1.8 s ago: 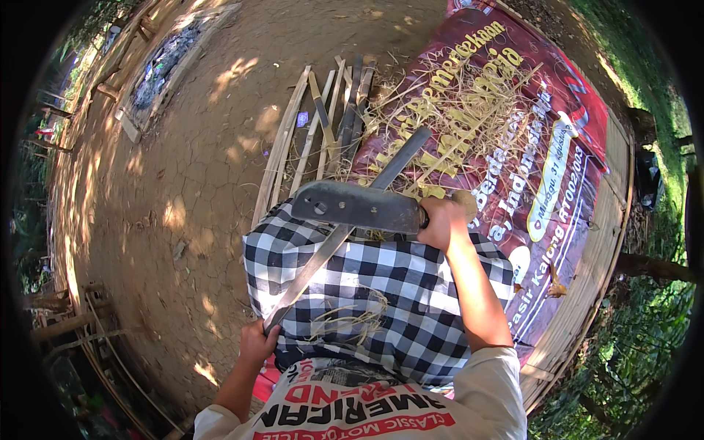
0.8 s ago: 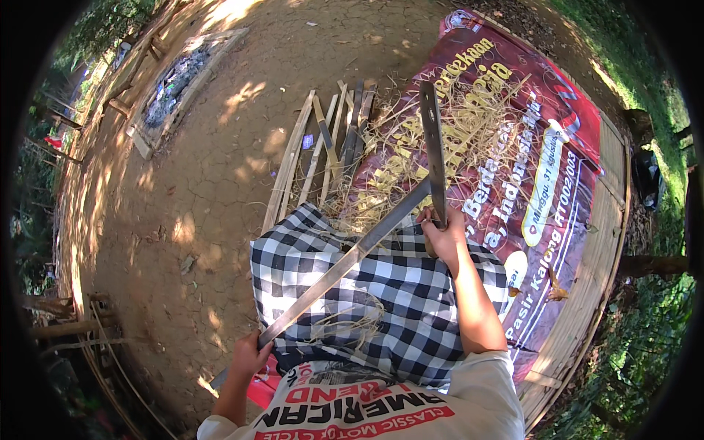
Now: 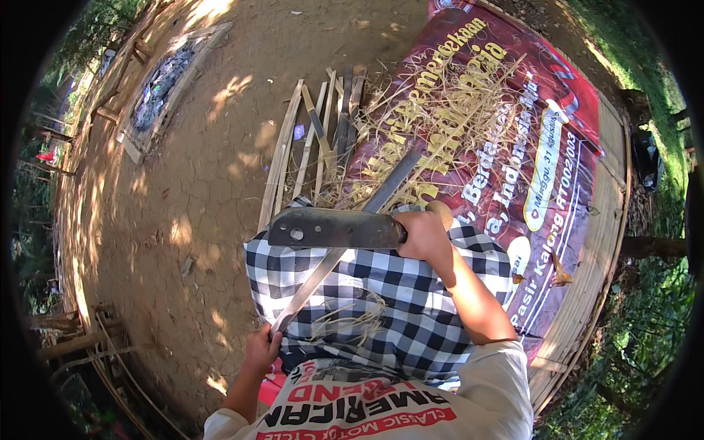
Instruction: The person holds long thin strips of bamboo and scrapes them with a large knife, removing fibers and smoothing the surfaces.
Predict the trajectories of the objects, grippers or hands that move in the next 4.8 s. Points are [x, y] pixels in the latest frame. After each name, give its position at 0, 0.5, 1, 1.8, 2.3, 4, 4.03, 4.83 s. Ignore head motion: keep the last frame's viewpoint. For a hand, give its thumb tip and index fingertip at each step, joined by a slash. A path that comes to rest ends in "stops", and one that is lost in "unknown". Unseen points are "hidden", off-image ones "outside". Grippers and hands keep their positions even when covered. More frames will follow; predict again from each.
large cleaver knife with wooden handle: [357, 230] [428, 146] [453, 141] [369, 203] [434, 149] [490, 146] [488, 144] [384, 182]
right hand: [400, 237]/[399, 226] [441, 194]/[450, 187] [447, 194]/[452, 194] [413, 221]/[413, 208] [451, 188]/[459, 184] [477, 184]/[482, 188] [478, 184]/[483, 188] [414, 231]/[420, 219]

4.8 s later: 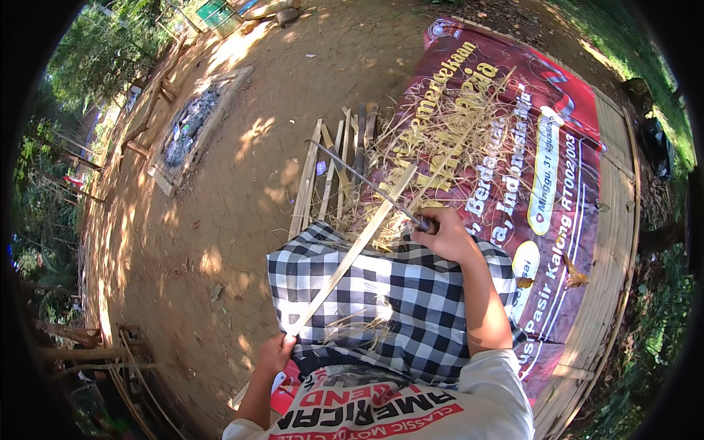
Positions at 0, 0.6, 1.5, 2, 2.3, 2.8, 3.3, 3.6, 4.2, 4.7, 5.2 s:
large cleaver knife with wooden handle: [385, 196] [382, 202] [424, 194] [438, 196] [368, 233] [385, 222] [513, 166] [429, 180] [363, 229] [376, 235] [502, 147]
long thin bamboo strip: [336, 276] [353, 276] [340, 289] [344, 278] [337, 283] [335, 287] [343, 281] [338, 285] [339, 284] [338, 290] [340, 276]
left hand: [293, 338]/[287, 345] [304, 337]/[294, 345] [308, 335]/[300, 345] [305, 334]/[299, 343] [304, 333]/[298, 344] [305, 332]/[298, 350] [303, 333]/[296, 348] [304, 334]/[296, 344] [299, 339]/[295, 340] [299, 341]/[295, 341] [300, 335]/[297, 338]
right hand: [414, 236]/[420, 227] [411, 243]/[417, 227] [456, 212]/[458, 201] [471, 230]/[478, 219] [402, 243]/[404, 232] [420, 221]/[423, 214] [517, 211]/[524, 209] [450, 221]/[456, 212] [401, 247]/[401, 234] [413, 238]/[414, 227] [510, 185]/[518, 185]

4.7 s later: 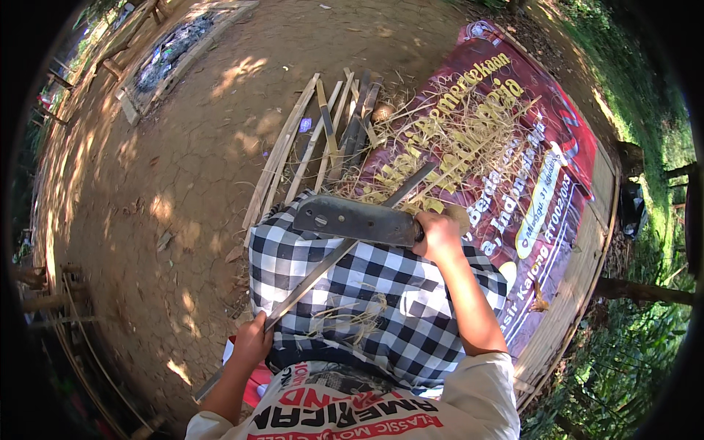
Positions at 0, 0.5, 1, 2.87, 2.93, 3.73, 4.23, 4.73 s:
large cleaver knife with wooden handle: [377, 223] [518, 172] [414, 196] [362, 194] [363, 195] [533, 170] [456, 179] [418, 181]
long thin bamboo strip: [318, 273] [323, 258] [317, 251] [313, 243] [314, 245] [326, 242] [309, 234] [314, 241]
left hand: [270, 325]/[265, 324] [272, 319]/[267, 321] [268, 317]/[262, 324] [268, 312]/[264, 320] [268, 313]/[263, 321] [273, 311]/[263, 324] [265, 311]/[260, 322] [272, 307]/[260, 323]
right hand: [416, 236]/[420, 226] [515, 209]/[520, 211] [449, 235]/[451, 222] [401, 223]/[409, 213] [403, 221]/[410, 211] [525, 207]/[531, 210] [468, 226]/[477, 220] [426, 230]/[431, 221]

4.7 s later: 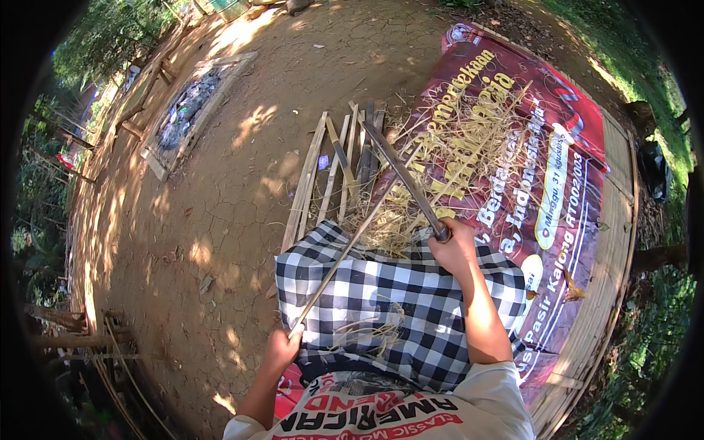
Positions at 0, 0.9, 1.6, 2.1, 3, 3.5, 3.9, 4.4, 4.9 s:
large cleaver knife with wooden handle: [416, 192] [395, 216] [440, 186] [339, 257] [358, 244] [448, 166] [362, 239] [323, 269] [430, 164]
long thin bamboo strip: [336, 265] [389, 257] [393, 255] [374, 237] [344, 264] [361, 258] [356, 254] [341, 238] [343, 252]
left hand: [301, 328]/[292, 344] [372, 294]/[368, 316] [356, 314]/[346, 329] [327, 310]/[322, 330] [323, 311]/[318, 334] [328, 317]/[321, 339] [319, 320]/[317, 334] [308, 314]/[305, 319] [311, 315]/[306, 319]
right hand: [431, 238]/[436, 228] [405, 250]/[410, 243] [419, 233]/[424, 231] [379, 277]/[381, 260] [391, 251]/[393, 240] [467, 202]/[473, 196] [394, 256]/[399, 247] [361, 277]/[363, 263] [443, 198]/[450, 195]

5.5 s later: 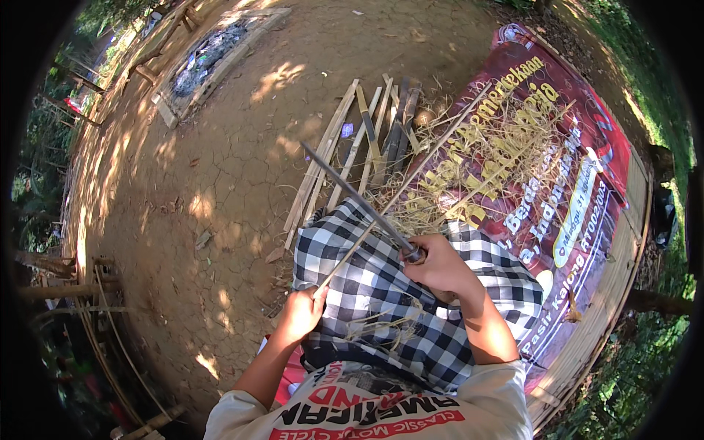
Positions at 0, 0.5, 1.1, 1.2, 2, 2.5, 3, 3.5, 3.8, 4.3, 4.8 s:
large cleaver knife with wooden handle: [376, 216] [417, 190] [414, 199] [412, 208] [423, 211] [417, 211] [380, 247] [419, 209] [392, 235] [429, 200] [408, 223]
right hand: [411, 265]/[409, 258] [425, 233]/[426, 236] [415, 258]/[423, 253] [414, 262]/[423, 257] [428, 267]/[433, 262] [424, 266]/[430, 259] [402, 287]/[410, 279] [428, 263]/[431, 258] [414, 275]/[419, 271] [433, 253]/[436, 251] [422, 269]/[425, 266]

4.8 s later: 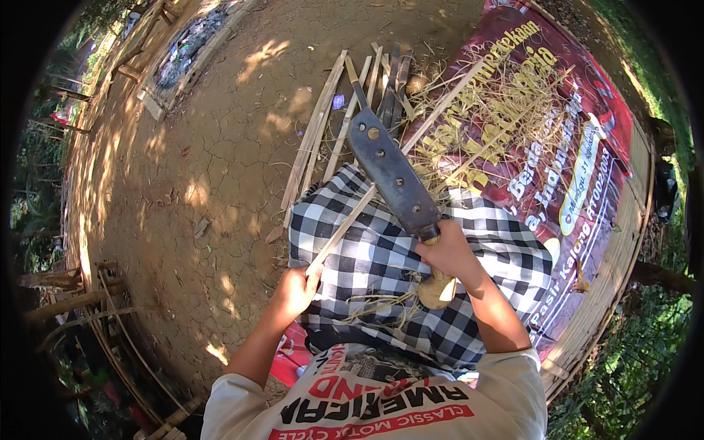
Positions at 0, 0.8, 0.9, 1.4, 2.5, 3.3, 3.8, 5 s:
large cleaver knife with wooden handle: [405, 192] [381, 218] [401, 187] [395, 195] [395, 186] [373, 223] [384, 219] [384, 218]
long thin bamboo strip: [373, 191] [384, 181] [375, 190] [370, 200] [370, 193] [377, 183] [392, 171] [389, 174]
left hand: [322, 268]/[314, 284] [322, 268]/[314, 283] [324, 267]/[314, 283] [324, 269]/[315, 283] [324, 265]/[313, 283] [323, 265]/[312, 284] [325, 263]/[311, 284] [337, 276]/[314, 289]
right hand: [423, 241]/[426, 237] [413, 259]/[416, 253] [407, 250]/[410, 246] [408, 247]/[411, 241] [413, 243]/[416, 237] [398, 263]/[401, 257] [390, 273]/[396, 270] [398, 272]/[403, 269]

